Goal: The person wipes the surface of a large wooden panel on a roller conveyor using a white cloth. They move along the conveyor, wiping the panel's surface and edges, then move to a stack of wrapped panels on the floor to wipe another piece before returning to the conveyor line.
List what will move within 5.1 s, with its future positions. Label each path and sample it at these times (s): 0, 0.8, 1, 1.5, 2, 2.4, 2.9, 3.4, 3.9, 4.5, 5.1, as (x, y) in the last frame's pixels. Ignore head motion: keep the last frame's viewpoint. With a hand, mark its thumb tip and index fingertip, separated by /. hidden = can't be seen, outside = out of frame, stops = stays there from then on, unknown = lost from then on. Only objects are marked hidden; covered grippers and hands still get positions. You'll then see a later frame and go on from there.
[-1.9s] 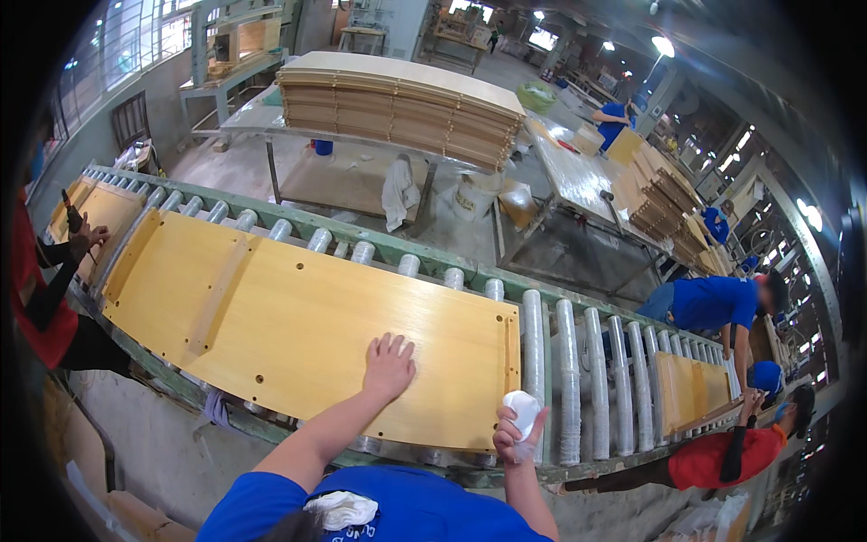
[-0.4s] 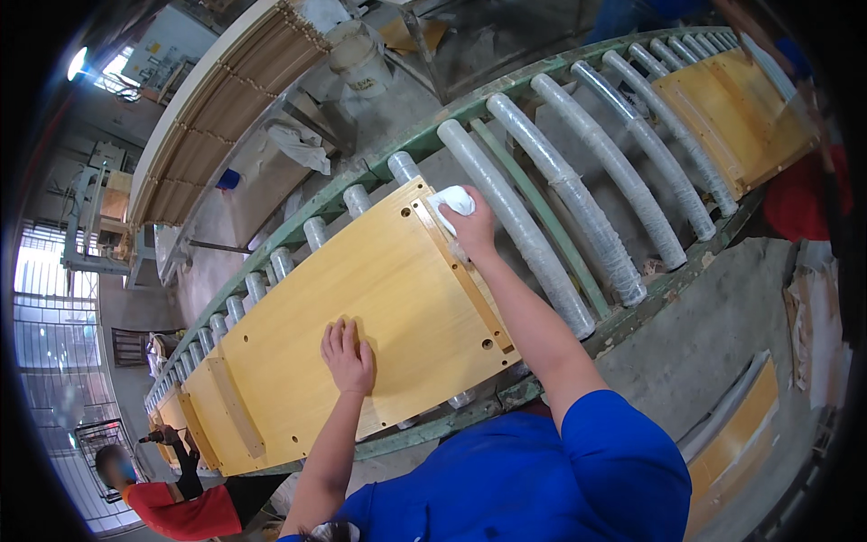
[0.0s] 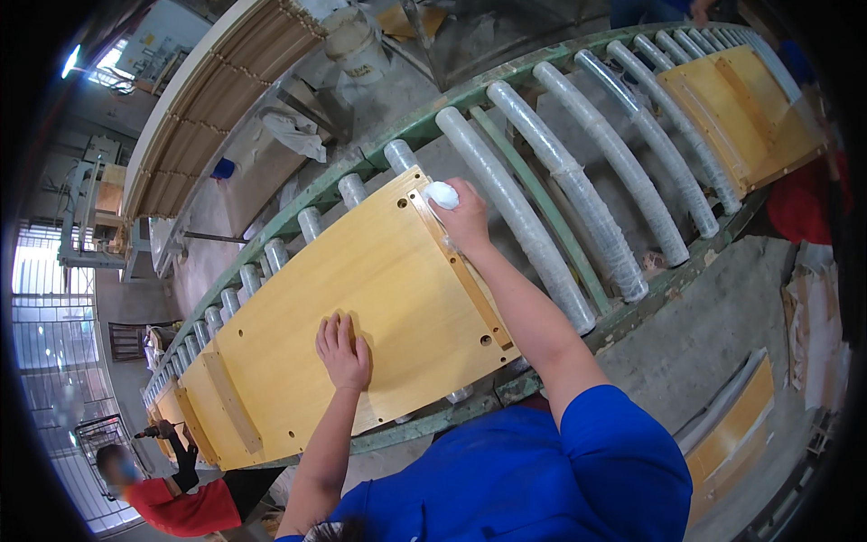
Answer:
white cloth-like glue bag: (442, 195) (486, 262) (494, 277) (528, 337) (524, 250) (441, 163) (433, 159) (449, 177) (487, 234) (491, 242) (535, 312)
right hand: (431, 199)/(443, 188) (478, 266)/(489, 257) (487, 283)/(497, 274) (524, 343)/(531, 331) (524, 244)/(526, 234) (431, 166)/(443, 152) (425, 164)/(435, 151) (440, 183)/(451, 170) (480, 238)/(490, 225) (485, 245)/(494, 233) (528, 317)/(540, 306)

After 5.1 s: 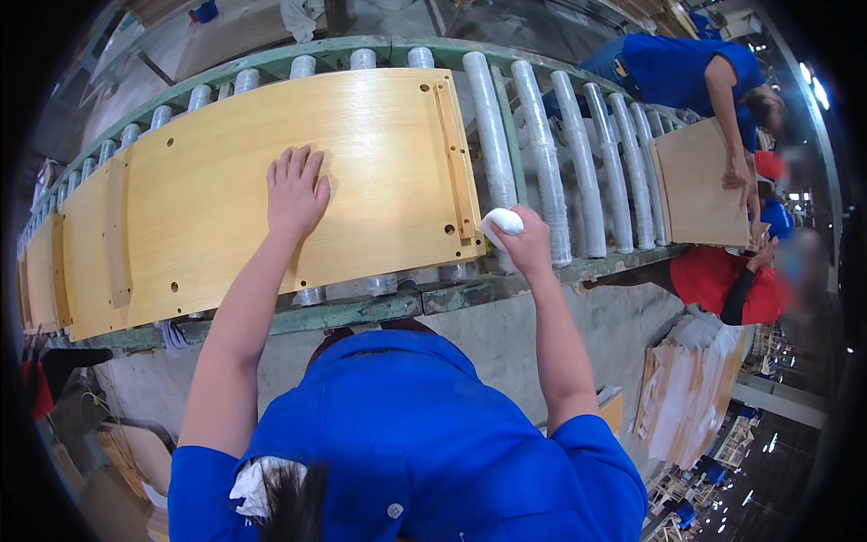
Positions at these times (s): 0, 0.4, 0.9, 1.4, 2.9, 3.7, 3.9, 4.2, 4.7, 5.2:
white cloth-like glue bag: (501, 224) (503, 241) (534, 240) (592, 258) (372, 92) (394, 230) (401, 266) (424, 233) (392, 86) (387, 87)
long yellow wooden panel with battens: (214, 203) (214, 203) (217, 201) (303, 175) (483, 162) stops
left hand: (322, 178)/(317, 152) (321, 178)/(316, 152) (332, 178)/(327, 152) (445, 175)/(439, 147) (271, 172)/(255, 148) (269, 166)/(255, 142) (271, 167)/(256, 142) stops
right hand: (495, 225)/(507, 221) (497, 244)/(507, 239) (538, 230)/(540, 227) (609, 249)/(594, 226) (365, 93)/(379, 86) (386, 241)/(396, 218) (396, 277)/(402, 254) (419, 231)/(431, 216) (386, 84)/(397, 78) (379, 84)/(390, 80)

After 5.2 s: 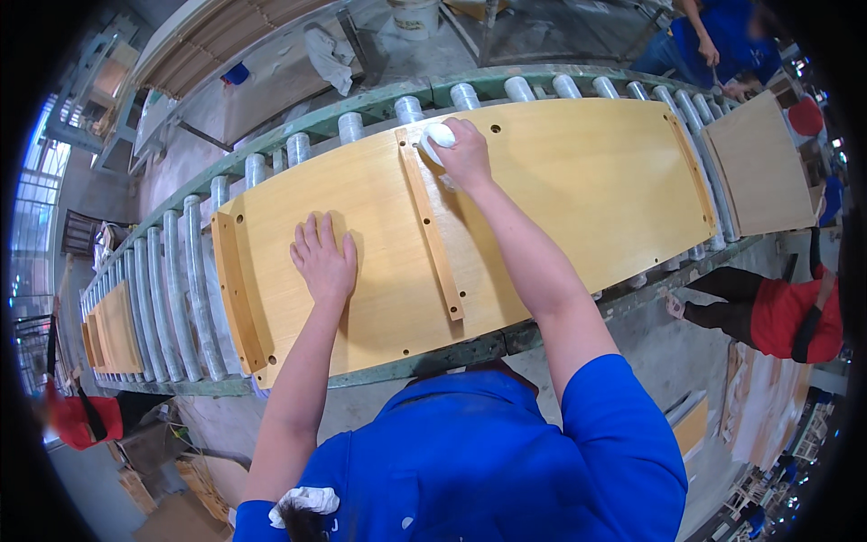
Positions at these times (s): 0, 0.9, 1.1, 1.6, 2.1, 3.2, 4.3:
white cloth-like glue bag: (438, 140) (482, 267) (491, 292) (494, 298) (522, 275) (243, 371) (224, 310)
left hand: (346, 237)/(325, 215) (345, 231)/(323, 210) (345, 230)/(324, 209) (347, 229)/(325, 209) (355, 251)/(334, 227) (366, 298)/(350, 271) (370, 305)/(358, 276)
right hand: (429, 138)/(439, 132) (473, 268)/(483, 259) (481, 294)/(491, 285) (484, 302)/(494, 290) (527, 272)/(506, 236) (243, 374)/(237, 367) (221, 315)/(220, 303)

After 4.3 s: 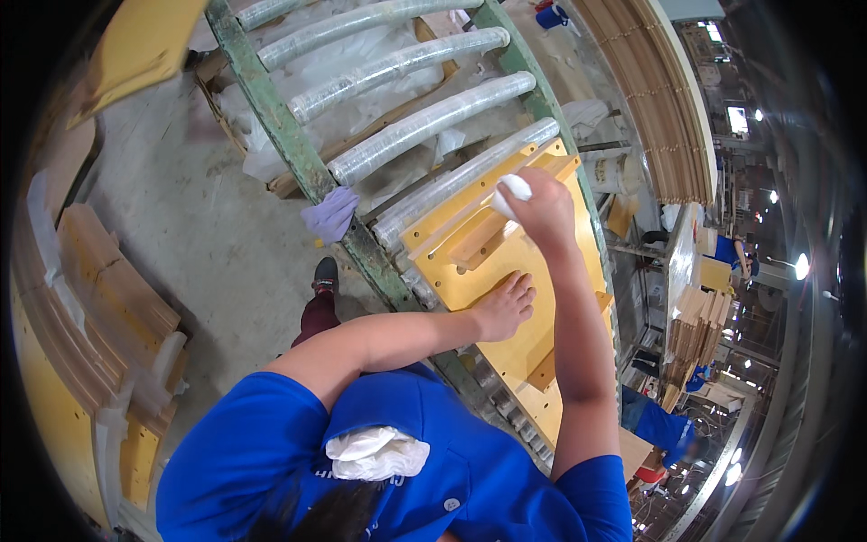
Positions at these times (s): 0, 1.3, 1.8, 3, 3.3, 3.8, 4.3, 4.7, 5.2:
white cloth-like glue bag: (511, 192) (571, 139) (576, 131) (496, 217) (542, 174) (579, 135) (609, 251) (570, 343) (527, 375)
left hand: (517, 323)/(529, 302) (517, 325)/(524, 311) (517, 326)/(524, 312) (517, 327)/(524, 314) (517, 327)/(523, 313) (516, 327)/(522, 315) (511, 336)/(522, 320) (510, 321)/(521, 305) (502, 315)/(510, 307)
right hand: (503, 186)/(515, 182) (566, 134)/(577, 136) (571, 128)/(581, 129) (488, 217)/(498, 209) (535, 170)/(544, 166) (574, 132)/(578, 128) (624, 247)/(608, 228) (585, 341)/(579, 320) (545, 367)/(538, 355)

